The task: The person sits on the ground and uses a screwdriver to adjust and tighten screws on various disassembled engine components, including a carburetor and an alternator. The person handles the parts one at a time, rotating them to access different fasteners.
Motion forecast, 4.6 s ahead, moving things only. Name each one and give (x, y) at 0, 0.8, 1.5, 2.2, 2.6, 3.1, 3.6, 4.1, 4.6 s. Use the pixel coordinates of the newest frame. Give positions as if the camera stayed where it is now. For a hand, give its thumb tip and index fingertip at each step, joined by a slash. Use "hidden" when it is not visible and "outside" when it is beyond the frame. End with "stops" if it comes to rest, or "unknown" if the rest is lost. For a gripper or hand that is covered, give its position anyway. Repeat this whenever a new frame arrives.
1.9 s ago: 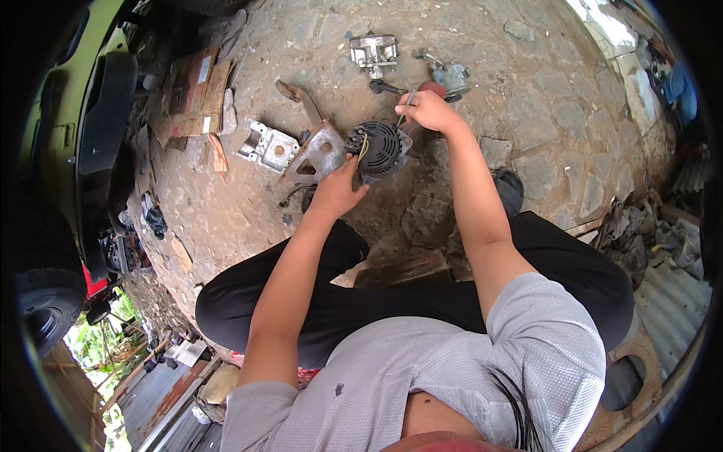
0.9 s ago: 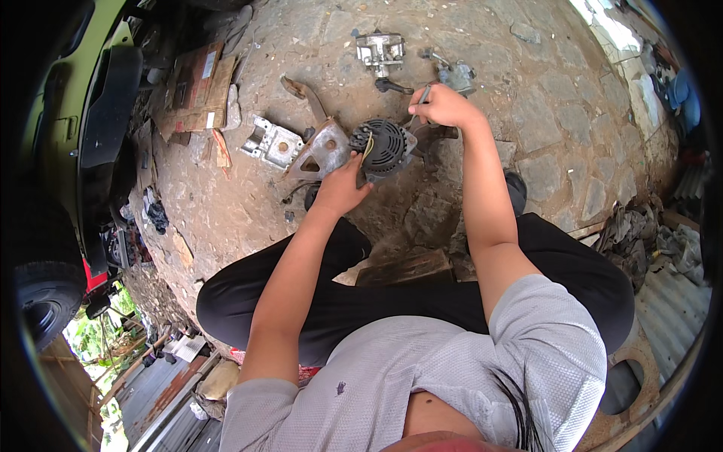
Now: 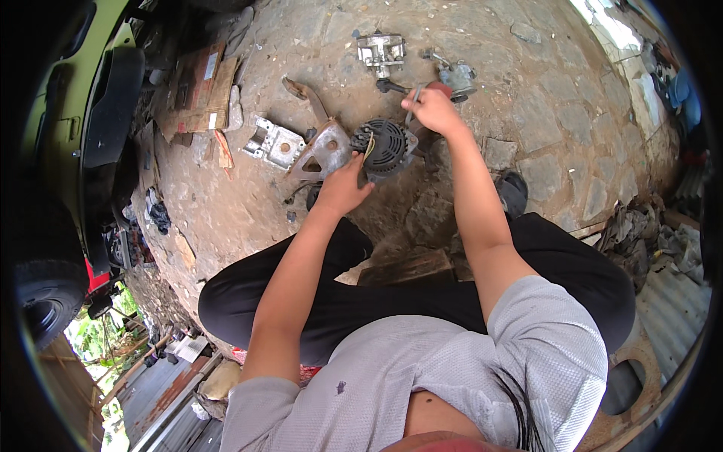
thin metal screwdriver: (413, 104) (427, 98) (416, 108) (421, 105) (426, 102) (448, 88) (434, 102) (462, 97) (451, 91)
right hand: (406, 102)/(413, 101) (418, 95)/(423, 99) (409, 107)/(416, 110) (413, 103)/(420, 108) (417, 102)/(423, 105) (434, 87)/(440, 89) (428, 96)/(433, 99) (450, 101)/(453, 100) (442, 92)/(443, 94)

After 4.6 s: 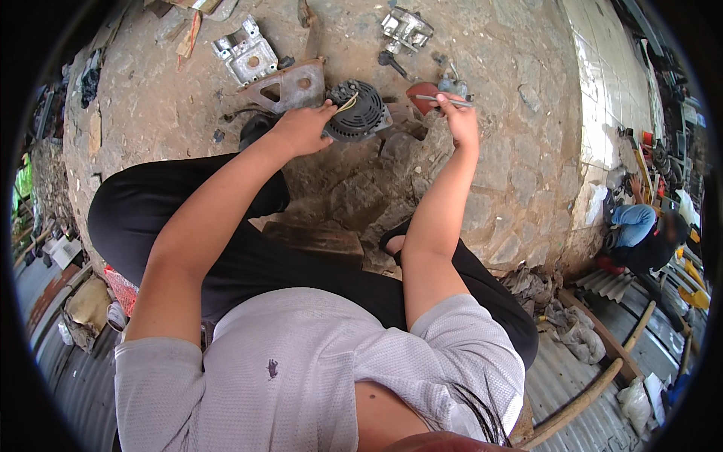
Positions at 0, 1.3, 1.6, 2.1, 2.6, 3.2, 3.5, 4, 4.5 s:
thin metal screwdriver: (445, 101) (415, 108) (464, 102) (488, 71) outside (421, 139) (431, 130) (413, 161) (379, 151)
left hand: (327, 140)/(333, 106) (327, 140)/(333, 107) (325, 141)/(332, 107) (330, 135)/(331, 107) (338, 132)/(333, 113) (335, 118)/(328, 102) (360, 102)/(351, 87) (387, 116)/(385, 96) (388, 120)/(381, 101)
right hand: (438, 97)/(435, 98) (405, 108)/(402, 109) (458, 95)/(453, 101) (483, 56)/(474, 56) outside (416, 124)/(412, 125) (421, 122)/(419, 124) (404, 151)/(402, 157) (381, 145)/(367, 143)

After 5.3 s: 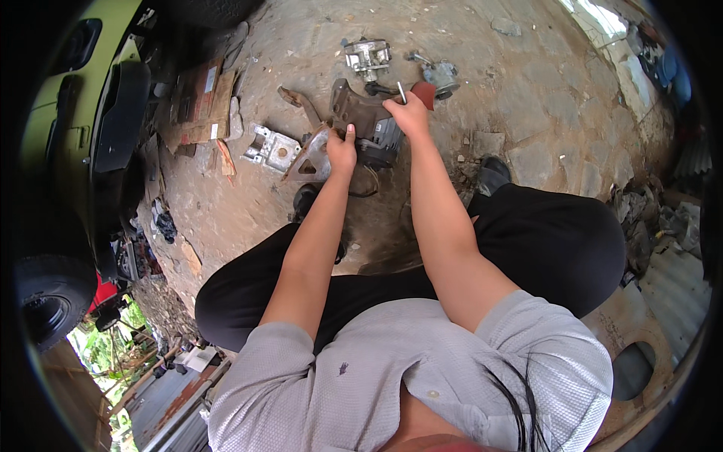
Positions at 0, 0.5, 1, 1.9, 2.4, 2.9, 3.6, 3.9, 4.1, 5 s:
thin metal screwdriver: (402, 94) (388, 96) (403, 102) (407, 105) (409, 101) (407, 104) (406, 107) (406, 105) (403, 109) (409, 102)
left hand: (350, 124)/(343, 123) (337, 132)/(336, 135) (339, 117)/(338, 125) (357, 104)/(347, 112) (352, 106)/(343, 117) (351, 106)/(345, 117) (349, 108)/(345, 115) (345, 109)/(343, 115) (341, 111)/(340, 119) (348, 108)/(345, 117)
right hand: (385, 104)/(395, 106) (377, 97)/(379, 104) (402, 86)/(400, 94) (408, 95)/(405, 101) (408, 98)/(404, 102) (405, 98)/(403, 103) (407, 97)/(406, 103) (405, 97)/(405, 102) (400, 99)/(400, 104) (406, 96)/(406, 102)

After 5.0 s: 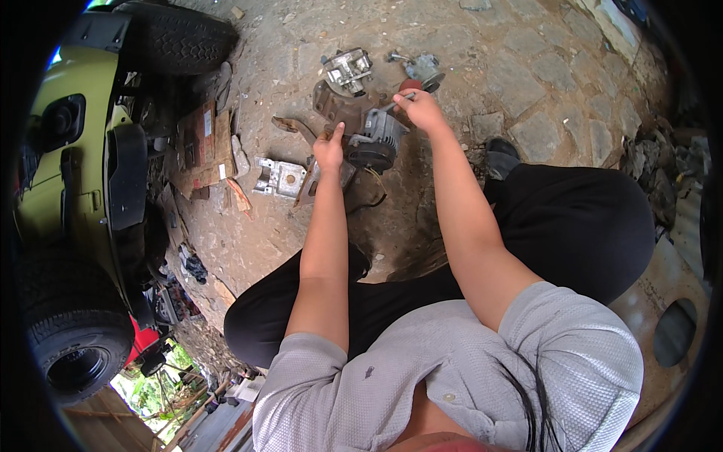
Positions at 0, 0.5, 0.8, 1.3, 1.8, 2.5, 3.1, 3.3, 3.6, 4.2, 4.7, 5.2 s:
thin metal screwdriver: (396, 103) (398, 102) (400, 102) (394, 110) (406, 104) (400, 104) (394, 117) (391, 118) (396, 105) (397, 106) (382, 120) (392, 101)
left hand: (340, 123)/(340, 133) (344, 121)/(341, 133) (347, 123)/(343, 131) (345, 121)/(343, 134) (344, 124)/(341, 130) (338, 126)/(339, 132) (338, 127)/(337, 131) (337, 128)/(337, 133) (337, 128)/(338, 135) (335, 130)/(336, 136) stops
right hand: (392, 98)/(394, 104) (393, 98)/(394, 100) (395, 96)/(396, 101) (394, 98)/(395, 103) (399, 99)/(398, 104) (396, 101)/(393, 106) (397, 102)/(395, 106) (394, 103)/(393, 107) (392, 102)/(391, 105) (396, 100)/(395, 102) (380, 110)/(381, 110) (390, 97)/(391, 98)

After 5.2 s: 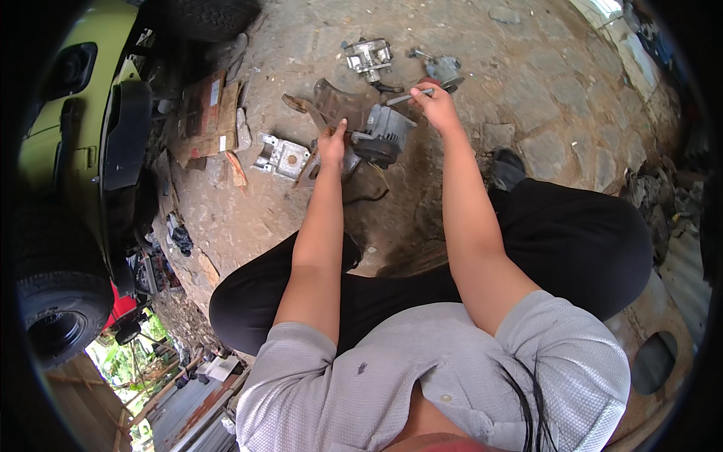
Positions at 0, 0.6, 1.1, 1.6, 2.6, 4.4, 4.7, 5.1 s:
right hand: (409, 92)/(409, 93) (419, 88)/(421, 91) (420, 88)/(421, 90) (418, 87)/(418, 91) (420, 91)/(418, 93) (417, 90)/(416, 92) (417, 90)/(415, 92) (424, 89)/(422, 92)

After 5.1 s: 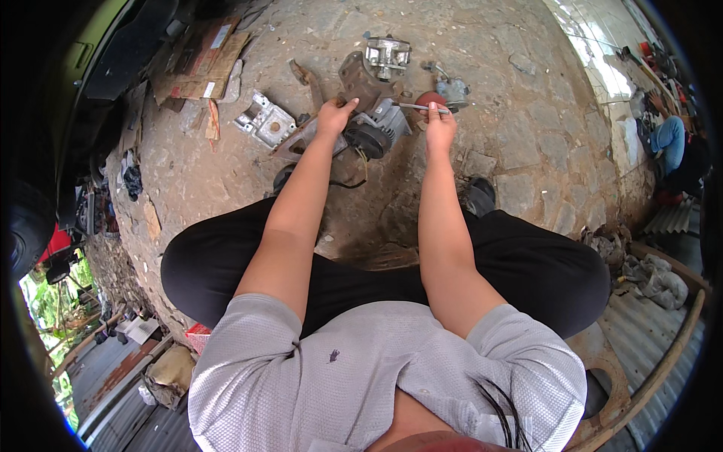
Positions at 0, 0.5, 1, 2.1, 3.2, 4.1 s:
left hand: (355, 100)/(347, 103) (358, 98)/(349, 102) (353, 99)/(346, 103) (355, 99)/(347, 101) (349, 100)/(344, 103) (335, 85)/(316, 80)

